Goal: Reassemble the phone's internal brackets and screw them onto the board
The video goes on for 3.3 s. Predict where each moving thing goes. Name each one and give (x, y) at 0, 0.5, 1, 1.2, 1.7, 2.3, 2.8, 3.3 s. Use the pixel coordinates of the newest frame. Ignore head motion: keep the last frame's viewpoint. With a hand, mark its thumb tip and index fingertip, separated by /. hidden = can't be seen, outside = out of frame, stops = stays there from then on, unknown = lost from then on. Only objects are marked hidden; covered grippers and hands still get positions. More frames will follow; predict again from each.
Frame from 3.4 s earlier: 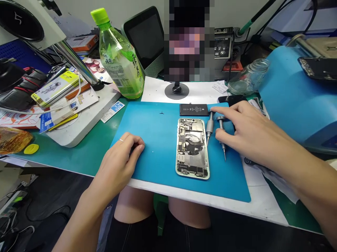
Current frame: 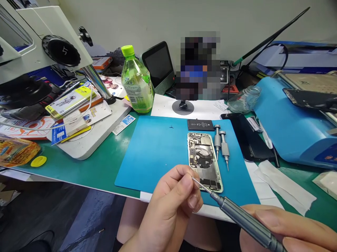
dark gray precision screwdriver: (246, 221) (243, 217) (245, 217) (247, 215) (246, 211) (249, 207) (252, 208) (253, 209)
left hand: (195, 170)/(192, 185) (193, 169)/(191, 183) (191, 170)/(190, 183) (192, 170)/(192, 183) (188, 168)/(191, 180) (187, 167)/(193, 173) (192, 169)/(198, 176) (194, 172)/(199, 179)

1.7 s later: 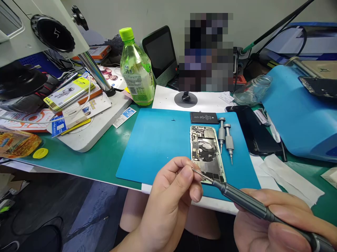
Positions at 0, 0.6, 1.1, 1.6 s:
left hand: (192, 161)/(195, 173) (191, 160)/(197, 166) (196, 162)/(203, 170) (198, 165)/(204, 173)
right hand: (266, 213)/(265, 209) (267, 209)/(269, 205) (271, 210)/(272, 214) (271, 214)/(269, 209)

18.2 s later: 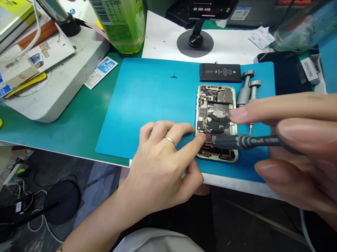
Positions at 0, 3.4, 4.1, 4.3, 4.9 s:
dark gray precision screwdriver: (255, 142) outside (288, 96) (294, 102) hidden
left hand: (190, 153)/(203, 138) (161, 127)/(161, 131) (163, 126)/(160, 134) (160, 129)/(159, 131) (158, 128)/(163, 127)

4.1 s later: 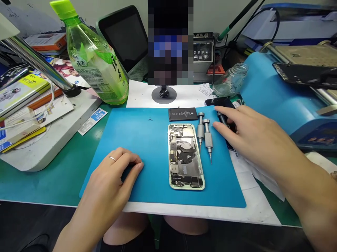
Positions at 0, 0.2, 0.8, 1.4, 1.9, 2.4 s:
left hand: (139, 162)/(139, 169) (137, 164)/(138, 165) (135, 164)/(140, 162) stops
right hand: (214, 120)/(214, 107) (214, 119)/(210, 111) (199, 120)/(197, 113) (200, 117)/(203, 117) (202, 118)/(199, 118) (203, 113)/(201, 113)

